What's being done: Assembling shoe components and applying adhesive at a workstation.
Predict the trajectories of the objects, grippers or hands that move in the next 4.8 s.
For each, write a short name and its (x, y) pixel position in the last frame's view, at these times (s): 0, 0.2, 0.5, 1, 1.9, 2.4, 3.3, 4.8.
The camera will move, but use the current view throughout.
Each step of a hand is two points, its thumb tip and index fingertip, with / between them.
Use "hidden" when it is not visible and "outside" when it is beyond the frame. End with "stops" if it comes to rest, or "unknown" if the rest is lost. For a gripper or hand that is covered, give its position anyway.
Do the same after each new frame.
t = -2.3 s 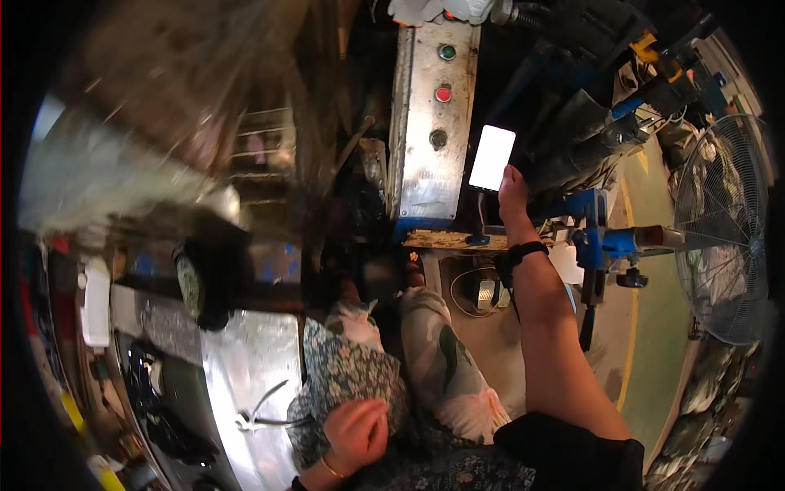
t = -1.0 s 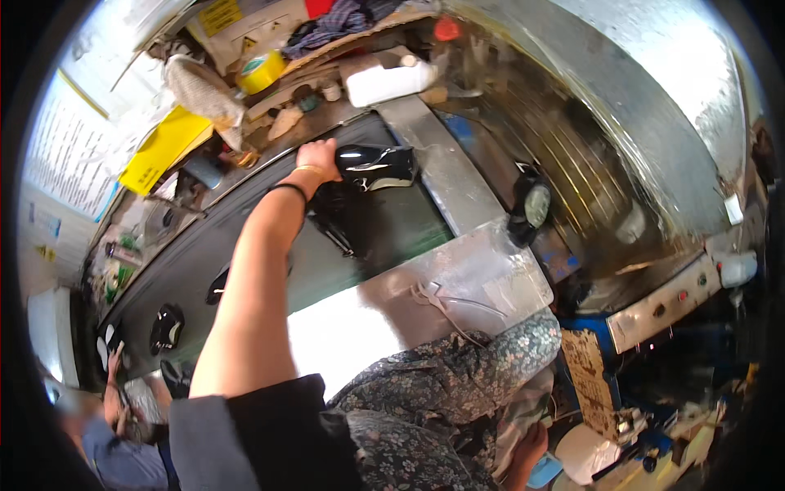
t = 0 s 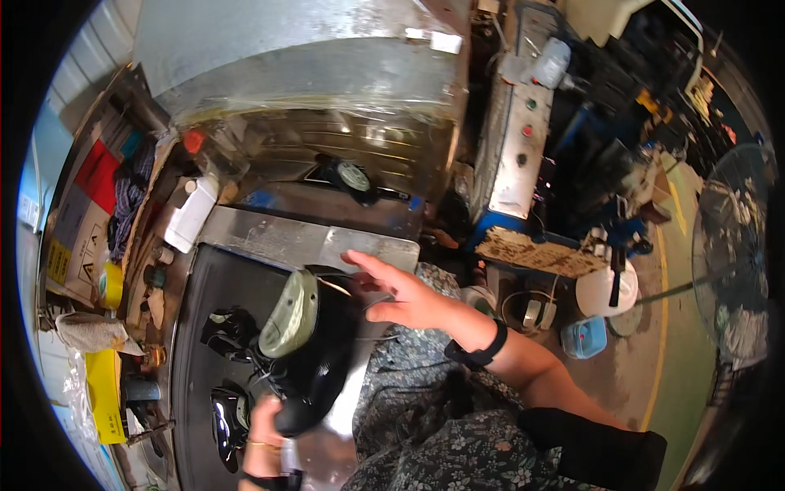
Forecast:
black patent shoe on a last: (313, 346) (457, 366) (498, 403) (462, 380) (459, 384) (421, 385) (415, 387) (664, 173)
left hand: (281, 395)/(296, 374) (393, 374)/(436, 374) (462, 310)/(487, 314) (446, 330)/(436, 295) (428, 320)/(432, 304) (406, 375)/(388, 359) (383, 309)/(404, 309) (445, 383)/(446, 370)
right hand: (369, 319)/(351, 256) (496, 380)/(484, 294) (473, 384)/(475, 344) (477, 345)/(465, 337) (463, 373)/(461, 339) (425, 377)/(434, 341) (423, 292)/(415, 289) (640, 172)/(649, 145)

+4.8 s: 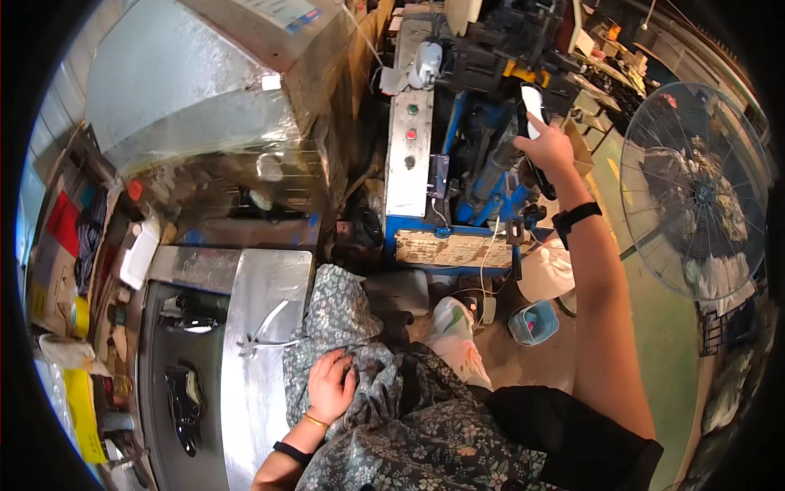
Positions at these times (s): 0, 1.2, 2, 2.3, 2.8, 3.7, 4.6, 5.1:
black patent shoe on a last: (188, 315) (216, 322) (363, 368) (349, 366) (349, 358) (320, 356) (347, 355) (337, 354)
left hand: (350, 373)/(349, 361) (216, 352)/(234, 336) (335, 323)/(330, 305) (327, 332)/(316, 310) (332, 319)/(322, 302) (312, 356)/(294, 341) (293, 293)/(300, 301) (275, 297)/(299, 294)
right hand: (519, 143)/(530, 116) (356, 272)/(347, 252) (351, 348)/(351, 324) (379, 317)/(366, 341) (350, 338)/(364, 330) (329, 358)/(331, 330) (299, 282)/(308, 278) (360, 363)/(364, 352)

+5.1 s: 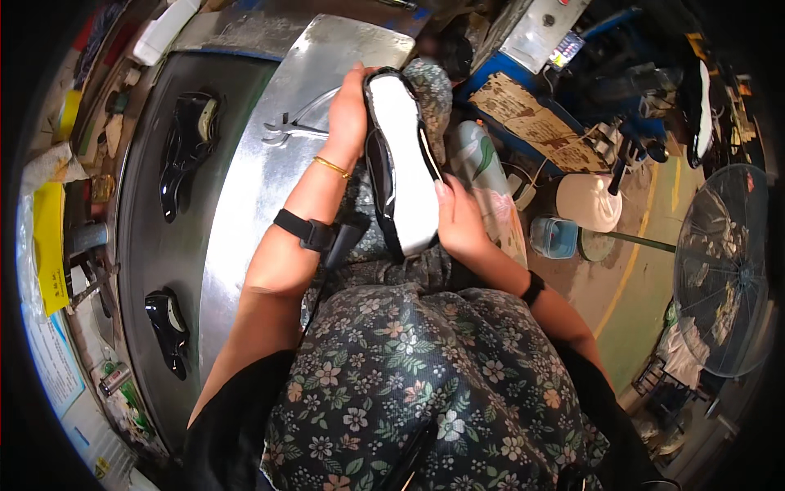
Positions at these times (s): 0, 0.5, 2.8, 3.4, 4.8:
black patent shoe on a last: (697, 113) (697, 113) (423, 87) outside outside
black patent shoe on a last: (402, 166) (399, 168) (267, 172) stops
left hand: (357, 67)/(388, 76) (361, 119)/(369, 107) (324, 206)/(327, 206) (377, 199)/(377, 197) (390, 200)/(391, 191)
right hand: (434, 188)/(436, 177) (427, 225)/(423, 182) (500, 107)/(480, 94) (527, 64)/(527, 60) (540, 93)/(538, 86)

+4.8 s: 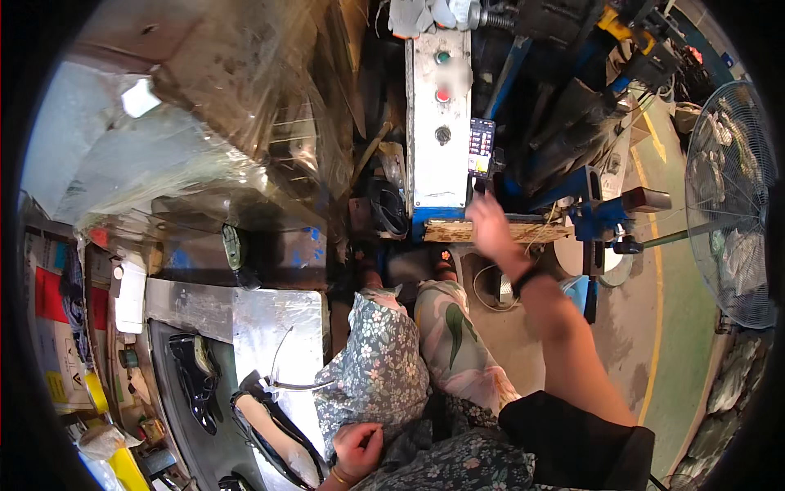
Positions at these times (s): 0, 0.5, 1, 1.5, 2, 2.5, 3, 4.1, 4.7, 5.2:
black patent shoe on a last: (277, 436) (278, 433) (335, 464) (371, 434) (344, 437) (339, 444) (687, 193) (685, 149) (669, 131) (658, 110)
black patent shoe on a last: (195, 379) (195, 379) (195, 379) (195, 379) (195, 379) (195, 379) (195, 379) (195, 379) (195, 379) (191, 357)
left hand: (378, 434)/(375, 429) (311, 450)/(259, 434) (387, 486)/(313, 449) (313, 389)/(339, 381) (324, 395)/(316, 396) (288, 404)/(317, 389) (376, 441)/(372, 426) (386, 431)/(384, 426) (240, 401)/(222, 392) (213, 396)/(203, 396)
right hand: (475, 220)/(470, 213) (449, 375)/(441, 375) (354, 452)/(349, 394) (381, 430)/(381, 381) (352, 421)/(359, 372) (363, 410)/(356, 358) (643, 240)/(674, 177) (619, 160)/(638, 113) (647, 156)/(656, 115) (619, 125)/(634, 84)

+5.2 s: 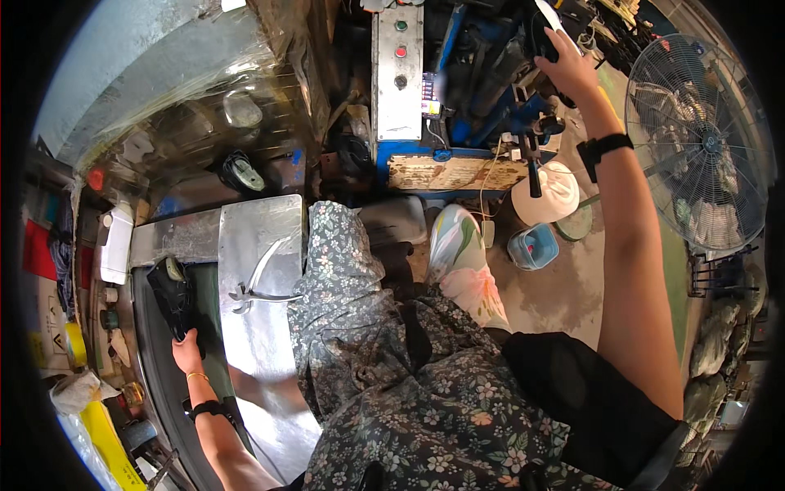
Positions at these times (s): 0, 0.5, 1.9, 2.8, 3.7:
black patent shoe on a last: (548, 27) (522, 13) stops
black patent shoe on a last: (173, 296) (298, 292) (354, 327) (341, 322) (350, 319)
left hand: (192, 333)/(183, 337) (300, 358)/(299, 318) (326, 277)/(319, 256) (304, 282)/(309, 292) (317, 227)/(318, 250)
right hand: (538, 58)/(548, 27) (336, 195)/(311, 143) (363, 286)/(360, 303) (346, 315)/(348, 278) (332, 204)/(338, 217)

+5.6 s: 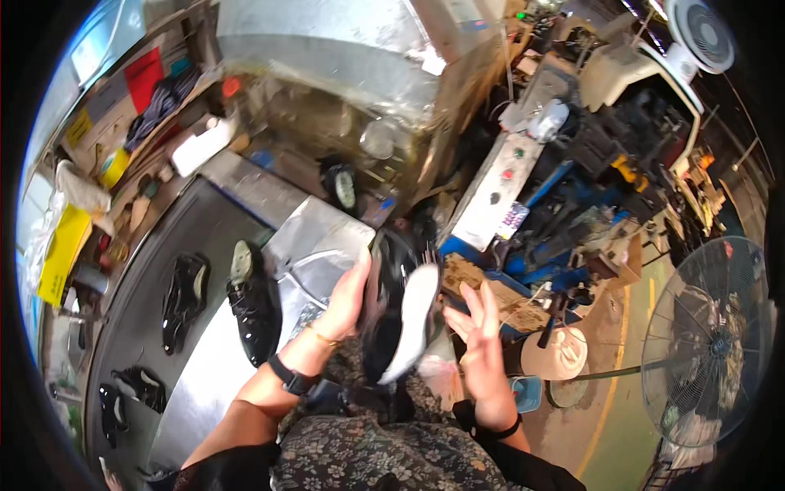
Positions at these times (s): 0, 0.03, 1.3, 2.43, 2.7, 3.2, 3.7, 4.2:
black patent shoe on a last: (400, 307) (389, 316) (304, 173) stops
black patent shoe on a last: (254, 302) (254, 302) (289, 266) (620, 229) (610, 199) (615, 177) (619, 201) (619, 201)
black patent shoe on a last: (184, 300) (184, 300) (184, 300) (184, 300) (184, 300) (186, 283) (149, 257) (315, 377)
left hand: (361, 253)/(395, 265) (369, 276)/(390, 286) (283, 276)/(270, 257) (346, 360)/(349, 346) (333, 360)/(334, 349) (190, 325)/(172, 317) (248, 325)/(289, 350) (350, 275)/(367, 278)
right hand: (474, 358)/(487, 287) (469, 347)/(466, 291) (302, 299)/(320, 252) (596, 235)/(614, 209) (590, 215)/(605, 193) (610, 184)/(620, 167) (357, 236)/(352, 203) (352, 318)/(352, 290)

